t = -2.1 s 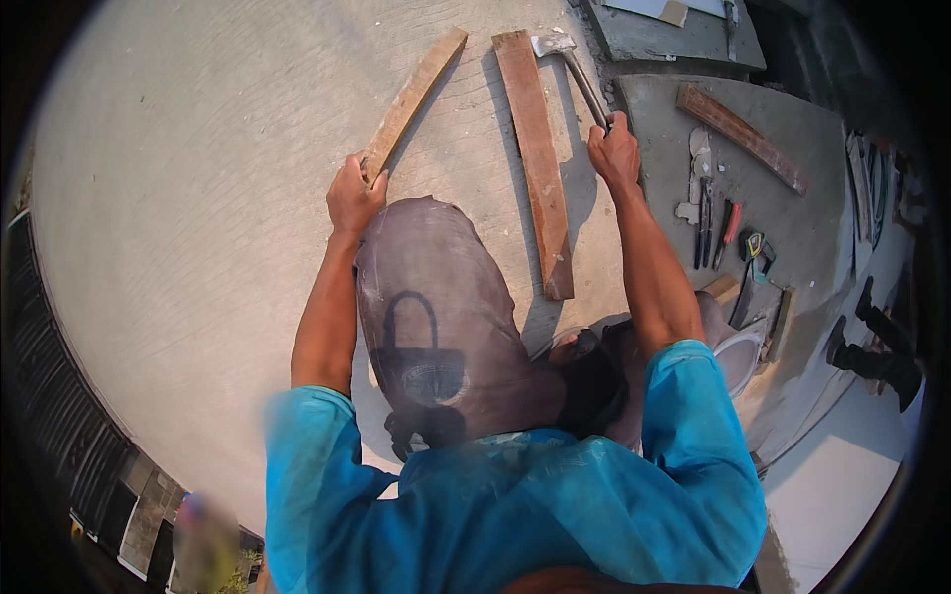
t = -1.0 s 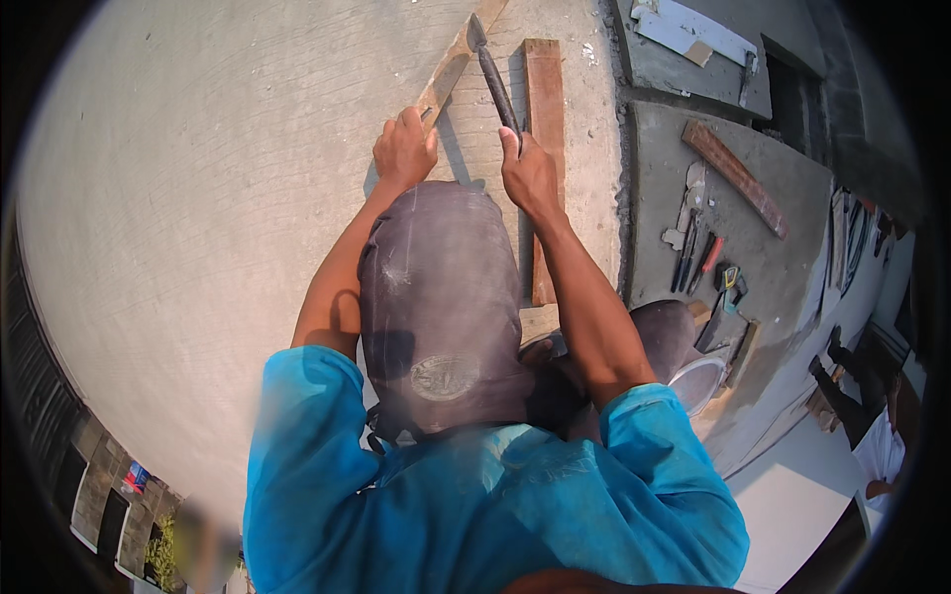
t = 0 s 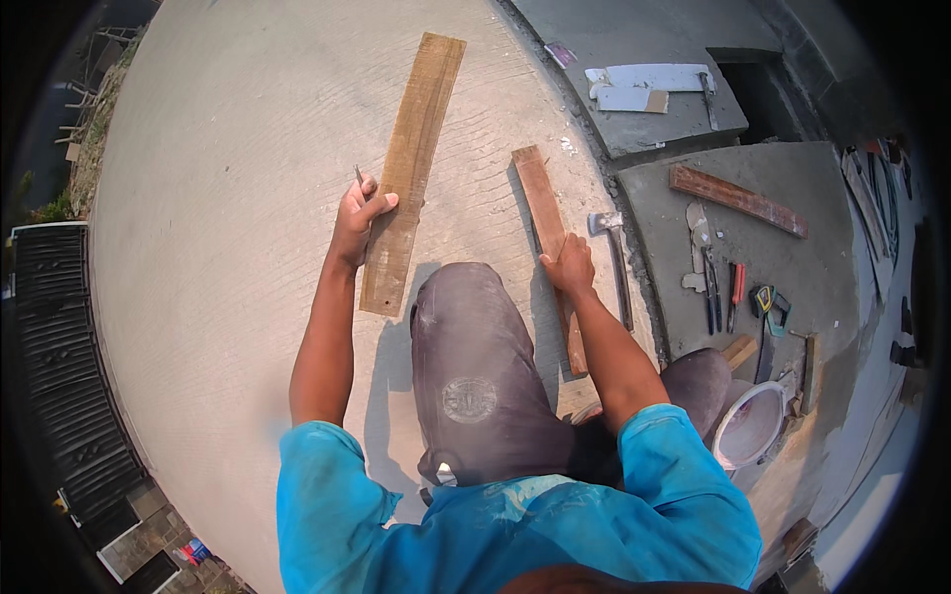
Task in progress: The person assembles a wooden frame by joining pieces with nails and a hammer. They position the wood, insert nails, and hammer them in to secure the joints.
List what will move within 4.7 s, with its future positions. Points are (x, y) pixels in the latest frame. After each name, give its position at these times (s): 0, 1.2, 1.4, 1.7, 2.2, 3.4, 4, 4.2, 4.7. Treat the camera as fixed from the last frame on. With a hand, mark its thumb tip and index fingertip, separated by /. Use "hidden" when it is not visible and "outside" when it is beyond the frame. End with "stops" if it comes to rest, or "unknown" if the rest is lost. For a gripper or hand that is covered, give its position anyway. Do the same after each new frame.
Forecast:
light tan wooden plank: (412, 171) (246, 335) (238, 377) (349, 363) (466, 352) (492, 397) (499, 418) (454, 405) (475, 417)
reddish-brown wooden plank: (553, 255) (707, 297) (694, 333) (670, 407) (739, 429) (666, 426) (620, 423) (600, 378) (583, 297)
long steel nail: (360, 178) (251, 390) (236, 425) hidden hidden hidden hidden hidden (421, 285)
left hand: (395, 196)/(368, 192) (333, 371)/(268, 326) (313, 430)/(251, 348) (443, 432)/(341, 368) (463, 404)/(410, 410) (498, 428)/(437, 423) (527, 435)/(458, 434) (492, 419)/(420, 414) (559, 325)/(447, 309)
right hand: (542, 260)/(567, 236) (665, 299)/(699, 255) (702, 320)/(738, 264) (698, 338)/(736, 294) (684, 440)/(708, 277) (599, 449)/(641, 318) (564, 436)/(610, 336) (526, 401)/(535, 333) (525, 307)/(499, 202)

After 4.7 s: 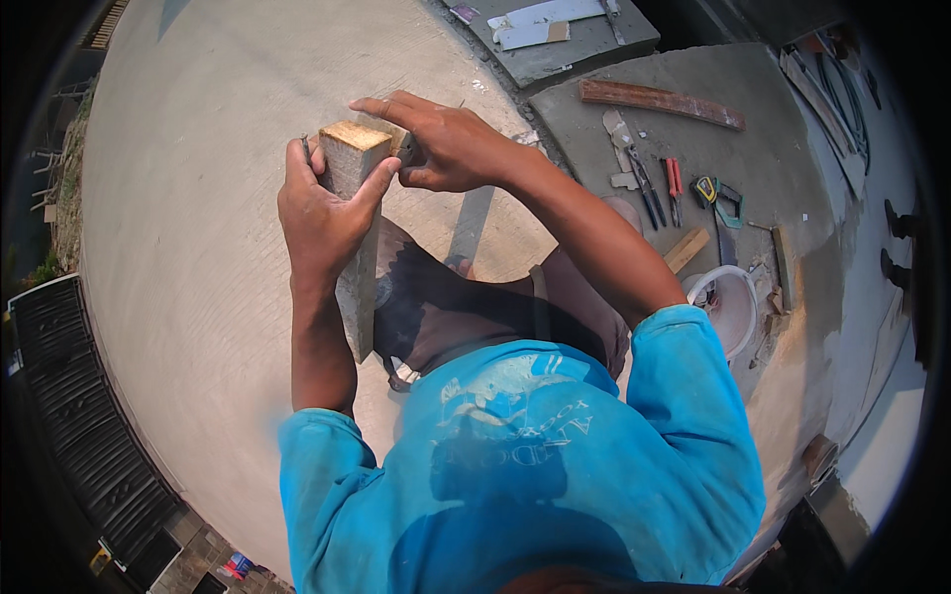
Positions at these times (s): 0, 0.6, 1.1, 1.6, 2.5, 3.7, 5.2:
light tan wooden plank: (357, 238) (344, 245) (349, 257) (364, 260) (344, 245) (347, 229) (344, 214)
reddish-brown wooden plank: (423, 148) (415, 153) (452, 161) (431, 163) (449, 145) (419, 142) (409, 137)
long steel nail: (306, 148) (309, 141) (333, 172) (344, 142) (336, 122) (327, 122) (306, 138)
long steel nail: hidden hidden hidden hidden hidden (330, 119) (310, 140)
left hand: (398, 161)/(328, 165) (386, 167)/(326, 161) (395, 200)/(340, 187) (410, 174)/(350, 160) (397, 155)/(338, 140) (397, 142)/(336, 141) (299, 136)/(308, 119)
right hand: (401, 176)/(354, 104) (398, 177)/(352, 117) (405, 196)/(353, 157) (415, 179)/(363, 135) (398, 164)/(369, 119) (395, 164)/(372, 109) (354, 160)/(338, 110)

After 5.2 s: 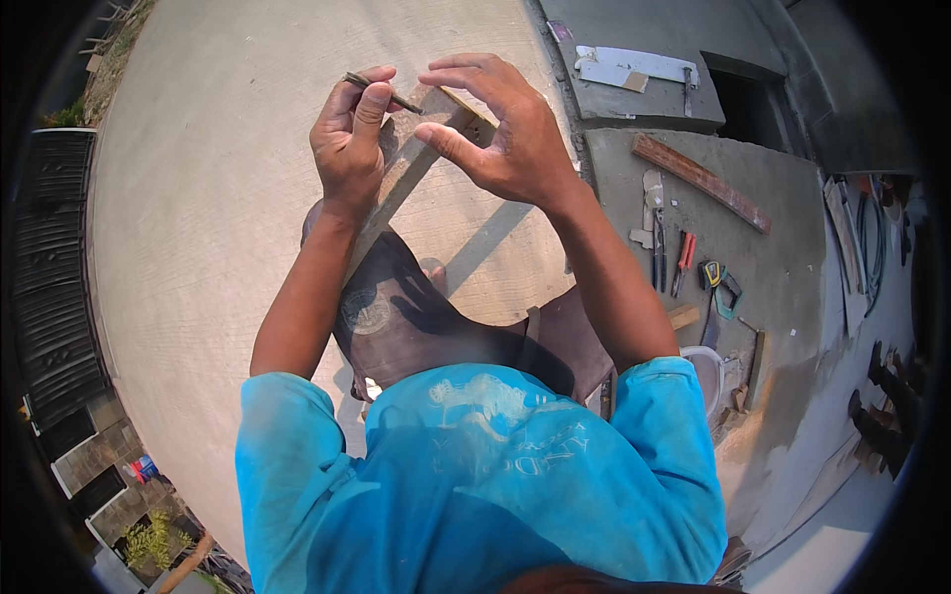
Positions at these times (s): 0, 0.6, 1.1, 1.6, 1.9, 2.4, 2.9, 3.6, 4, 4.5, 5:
light tan wooden plank: (392, 186) (403, 173) (401, 173) (403, 174) (399, 164) (409, 184) (389, 192) (401, 190) (410, 179) stops
reddish-brown wooden plank: (483, 134) (496, 142) (496, 142) (496, 142) (496, 142) (521, 154) (504, 153) (530, 159) (519, 158) (491, 162) (501, 162)
metal hatchet with dark handle: (574, 197) (574, 197) (574, 197) (569, 201) (590, 189) (593, 188) (578, 190) (608, 189) (653, 157) (595, 129) (615, 145)
long steel nail: (383, 94) (384, 96) (403, 100) (410, 98) (398, 85) (401, 85) (390, 87) (428, 101) (412, 92) (393, 112) (410, 107)
long steel nail: (386, 97) (600, 171) (548, 206) (518, 226) stops
left hand: (378, 88)/(391, 74) (373, 96)/(396, 84) (403, 99)/(415, 84) (413, 97)/(427, 84) (400, 82)/(414, 76) (482, 138)/(419, 100) (459, 158)/(396, 103) (480, 172)/(433, 116) (476, 166)/(426, 108) (464, 180)/(410, 131) (479, 180)/(426, 124)
right hand: (424, 136)/(429, 79) (580, 159)/(583, 152) (535, 228)/(543, 221) (570, 236)/(582, 223) (599, 215)/(609, 203) (590, 219)/(602, 208) (569, 217)/(581, 207) (588, 207)/(601, 202) (544, 183)/(570, 184) (466, 196)/(495, 147) (485, 197)/(512, 153)

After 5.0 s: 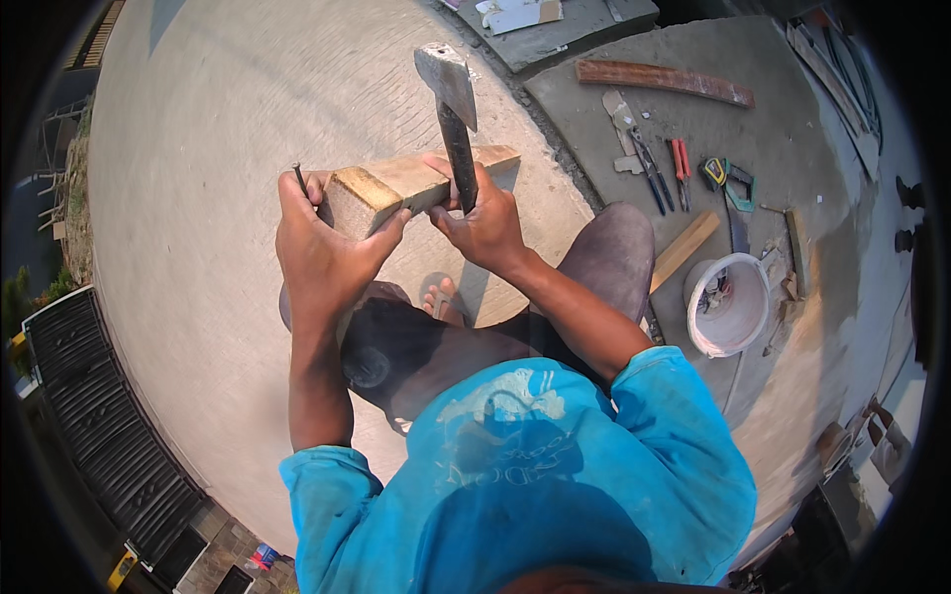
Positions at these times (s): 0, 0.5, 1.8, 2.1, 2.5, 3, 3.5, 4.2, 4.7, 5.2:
light tan wooden plank: (342, 245) (335, 254) (318, 296) (308, 300) (305, 299) (305, 301) (306, 304) (312, 296) stops
reddish-brown wooden plank: (423, 175) (418, 172) (457, 169) stops
metal hatchet with dark handle: (456, 141) (473, 121) (554, 68) (501, 42) (393, 63) (331, 118) outside (391, 40) hidden hidden
long steel nail: (300, 181) (305, 168) (317, 181) (316, 177) (319, 166) (337, 155) (339, 154) (350, 148) (340, 145) (339, 148)
left hand: (403, 211)/(324, 187) (398, 198)/(322, 180) (314, 180)/(333, 164) (321, 177)/(337, 161) (327, 173)/(342, 156) (347, 165)/(356, 149) (350, 158)/(362, 148) (359, 153)/(370, 143) (349, 152)/(361, 139) (348, 155)/(359, 140)
right hand: (432, 212)/(435, 157) (435, 202)/(437, 153) (547, 146)/(552, 126) (548, 153)/(495, 44) (488, 169)/(329, 79) (435, 172)/(256, 128) (432, 68)/(174, 23) (478, 101)/(344, 19) unknown

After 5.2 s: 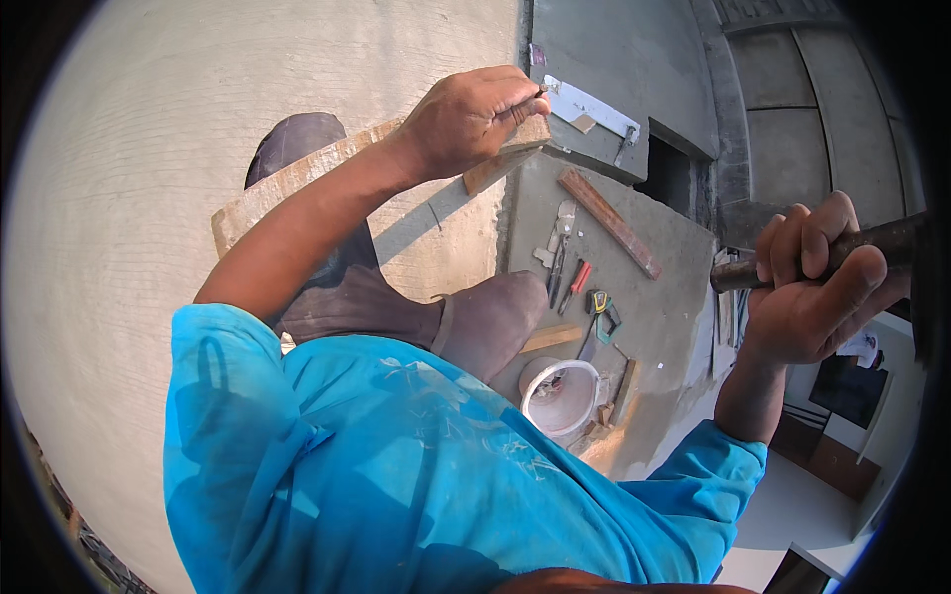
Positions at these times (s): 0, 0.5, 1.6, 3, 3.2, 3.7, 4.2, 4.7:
light tan wooden plank: (357, 151) (381, 151) (397, 130) (391, 133) (393, 136) (347, 142) stops
reddish-brown wooden plank: (493, 169) (493, 169) (481, 143) (484, 150) (482, 151) (492, 162) (485, 164) (483, 171)
metal hatchet with dark handle: (869, 248) (623, 159) (538, 135) (548, 171) (533, 162) (676, 116) (866, 157) (858, 201)
long steel nail: (532, 98) (522, 107) (450, 88) (430, 76) (434, 78) (490, 87) (496, 79) (512, 85)
left hand: (541, 110)/(539, 107) (535, 126)/(532, 64) (478, 148)/(471, 86) (465, 140)/(441, 85) (473, 144)/(449, 90) (487, 139)/(468, 83) (492, 133)/(459, 95) (501, 138)/(469, 100)
right hand: (843, 245)/(868, 160) (547, 183)/(587, 169) (473, 156)/(512, 146) (548, 194)/(540, 175) (538, 190)/(530, 170) (667, 177)/(697, 97) (830, 147)/(832, 45) (881, 178)/(850, 73)

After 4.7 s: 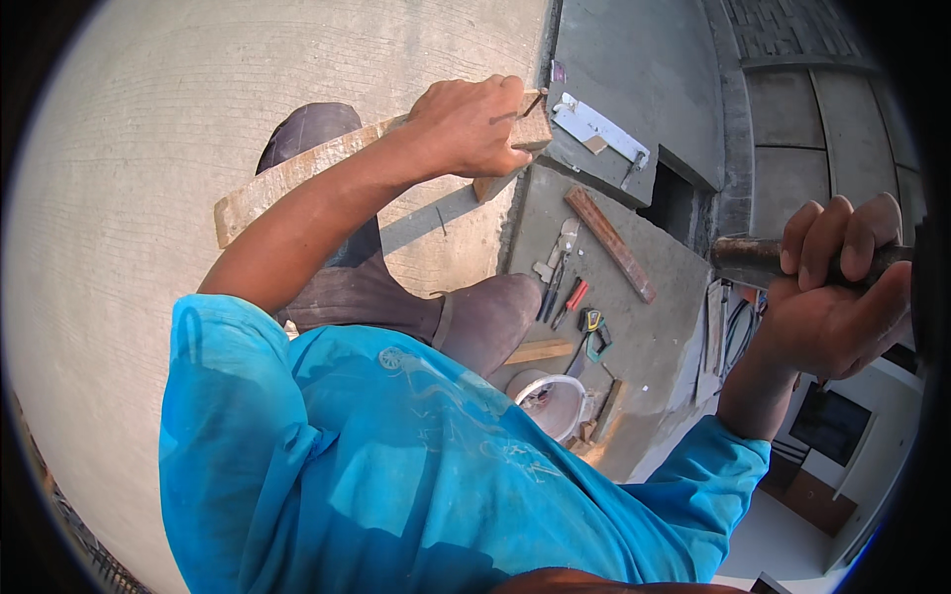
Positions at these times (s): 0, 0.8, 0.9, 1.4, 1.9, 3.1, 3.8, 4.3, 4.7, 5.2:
light tan wooden plank: (360, 146) (358, 145) (355, 144) (358, 148) (389, 158) (396, 152) (403, 160) (412, 161) (406, 159) (404, 160)
reddish-brown wooden plank: (495, 183) (496, 180) (494, 178) (490, 184) (502, 177) (507, 169) (497, 158) (502, 161) (502, 154) (511, 159)
metal hatchet with dark handle: (847, 260) (696, 110) (842, 221) (846, 252) (627, 188) (654, 159) (518, 120) (523, 115) (526, 116) (537, 128)
long steel nail: (533, 104) (529, 100) (525, 96) (535, 105) (532, 104) (508, 94) (454, 108) (461, 111) (455, 108) (471, 114)
left hand: (517, 155)/(490, 113) (517, 148)/(492, 109) (513, 147)/(488, 106) (520, 151)/(494, 113) (508, 158)/(496, 109) (499, 155)/(474, 95) (473, 172)/(468, 121) (478, 175)/(479, 124) (474, 171)/(475, 117) (475, 172)/(469, 119)
right hand: (871, 244)/(860, 144) (700, 160)/(700, 131) (847, 192)/(811, 141) (846, 243)/(818, 173) (628, 244)/(634, 204) (600, 185)/(628, 191) (469, 169)/(498, 123) (474, 174)/(503, 126) (477, 172)/(503, 129) (487, 169)/(517, 132)

